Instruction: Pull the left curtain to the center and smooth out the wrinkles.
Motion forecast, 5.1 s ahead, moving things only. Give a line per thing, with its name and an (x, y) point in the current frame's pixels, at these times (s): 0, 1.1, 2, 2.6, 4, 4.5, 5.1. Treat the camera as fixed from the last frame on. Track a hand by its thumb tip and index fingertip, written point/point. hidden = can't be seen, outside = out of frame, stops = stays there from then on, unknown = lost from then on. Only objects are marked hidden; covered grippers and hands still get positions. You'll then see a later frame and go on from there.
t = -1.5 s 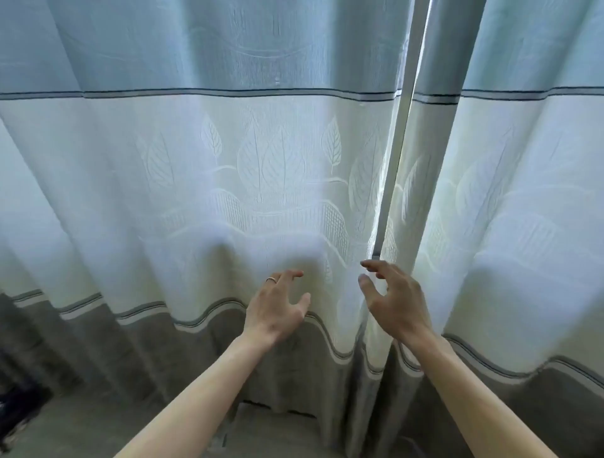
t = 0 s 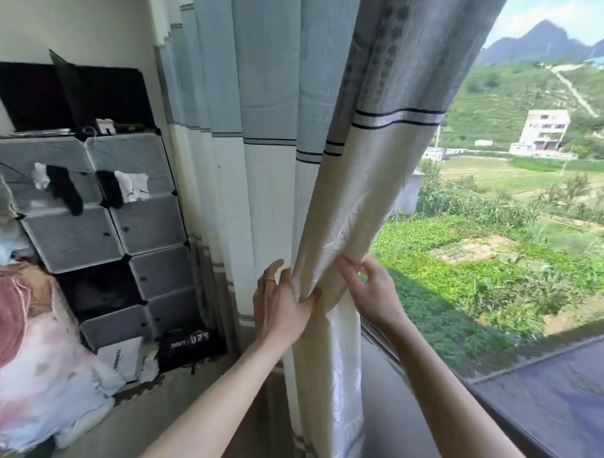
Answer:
blue and cream leaf-pattern curtain: (302, 208) (212, 140) (190, 132) (186, 136) (179, 110) (176, 110) (176, 103)
left hand: (318, 288)/(292, 265) (214, 184)/(204, 187) (195, 159)/(189, 159) (195, 152)/(193, 152) (187, 142)/(181, 139) (183, 131)/(176, 127) (187, 124)/(174, 119)
right hand: (341, 260)/(337, 266) (227, 160)/(232, 155) (196, 138)/(205, 133) (195, 137)/(202, 131) (184, 108)/(186, 100) (184, 108)/(182, 98) (173, 105)/(177, 104)

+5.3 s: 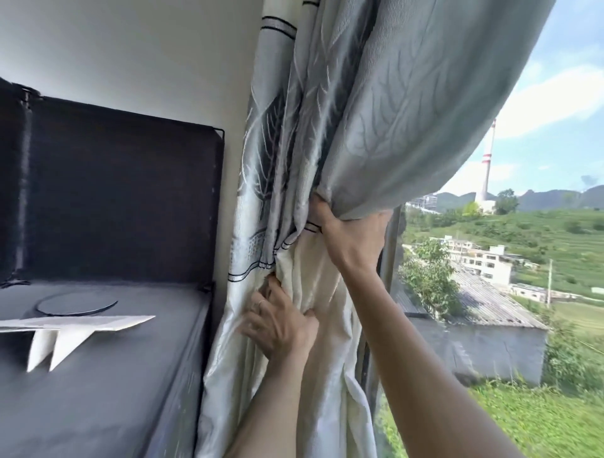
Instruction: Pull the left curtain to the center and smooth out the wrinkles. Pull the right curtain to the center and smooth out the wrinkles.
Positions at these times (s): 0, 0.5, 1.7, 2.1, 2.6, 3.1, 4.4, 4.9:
blue and cream leaf-pattern curtain: (302, 241) (302, 223) (313, 198) (309, 200) (298, 218) (317, 280) outside outside
left hand: (313, 309)/(265, 278) (309, 305)/(267, 265) (292, 238)/(273, 182) (293, 208)/(278, 171) (276, 244)/(266, 209) (285, 281)/(264, 235) unknown
right hand: (311, 195)/(349, 189) (333, 149)/(337, 101) (313, 190)/(329, 165) (319, 201)/(320, 183) (289, 229)/(300, 211) (299, 301)/(308, 284) unknown

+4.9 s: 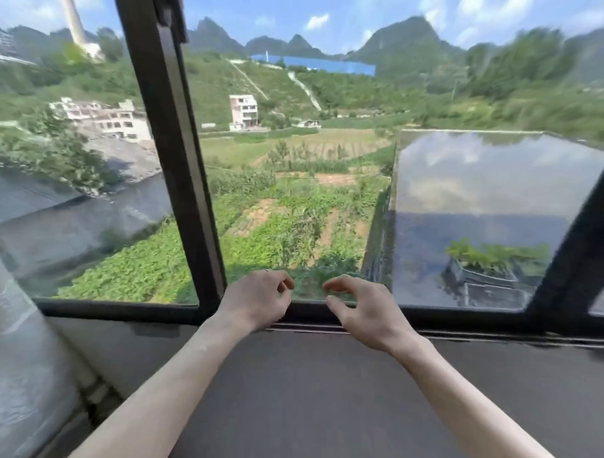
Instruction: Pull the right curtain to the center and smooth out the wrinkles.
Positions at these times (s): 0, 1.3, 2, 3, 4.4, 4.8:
left hand: (290, 286)/(295, 285) outside outside outside unknown
right hand: (327, 297)/(322, 286) outside outside outside unknown

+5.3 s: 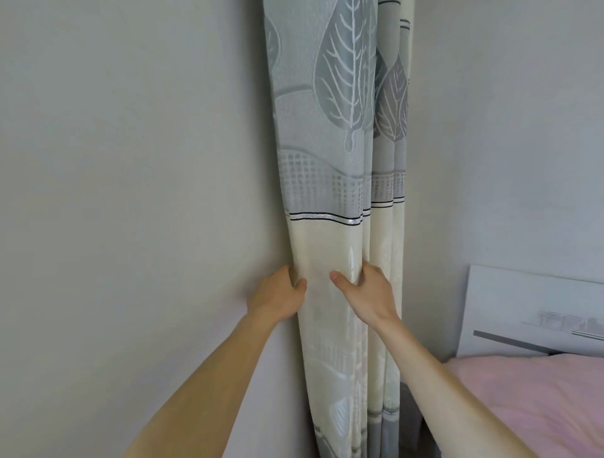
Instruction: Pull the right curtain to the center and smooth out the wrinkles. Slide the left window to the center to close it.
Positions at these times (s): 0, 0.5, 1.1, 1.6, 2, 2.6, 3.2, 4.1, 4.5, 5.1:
blue and cream leaf-pattern curtain: (340, 231) (243, 336) hidden hidden hidden hidden hidden hidden hidden hidden
left hand: (304, 279)/(292, 276) (160, 441)/(181, 395) unknown
right hand: (332, 271)/(342, 267) outside/(284, 414) unknown

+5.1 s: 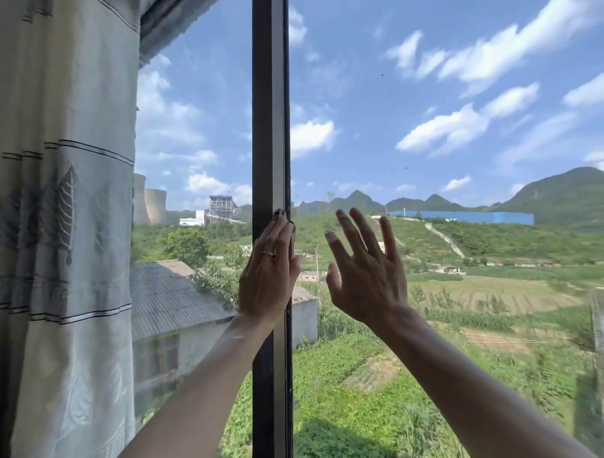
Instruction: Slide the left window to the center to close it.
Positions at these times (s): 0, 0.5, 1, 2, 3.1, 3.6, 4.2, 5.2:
dark-framed sliding window pane: (439, 231) (439, 231) (439, 231) (558, 277) outside (580, 380) (499, 375) (321, 324)
left hand: (295, 258)/(288, 225) (282, 260)/(288, 230) (278, 224)/(276, 218) (375, 282)/(362, 246) outside/(596, 324) (535, 375)/(491, 316) outside/(535, 427) outside/(330, 389)
right hand: (331, 266)/(334, 231) (334, 267)/(333, 235) (334, 270)/(335, 237) (455, 312)/(448, 265) outside outside outside (373, 407)/(380, 390)

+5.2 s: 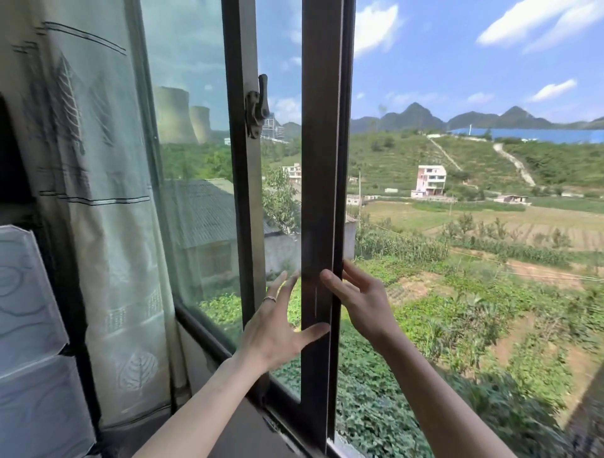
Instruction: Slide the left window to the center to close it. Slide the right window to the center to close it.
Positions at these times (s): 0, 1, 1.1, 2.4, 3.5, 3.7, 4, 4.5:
dark-framed sliding window pane: (283, 208) (271, 207) (271, 203) (263, 259) hidden hidden hidden hidden
left hand: (331, 325)/(298, 269) (288, 293)/(237, 258) (285, 291)/(237, 258) (407, 358)/(418, 351) unknown
right hand: (327, 282)/(332, 267) (286, 246)/(284, 241) (283, 246)/(283, 240) (487, 402)/(483, 372) unknown

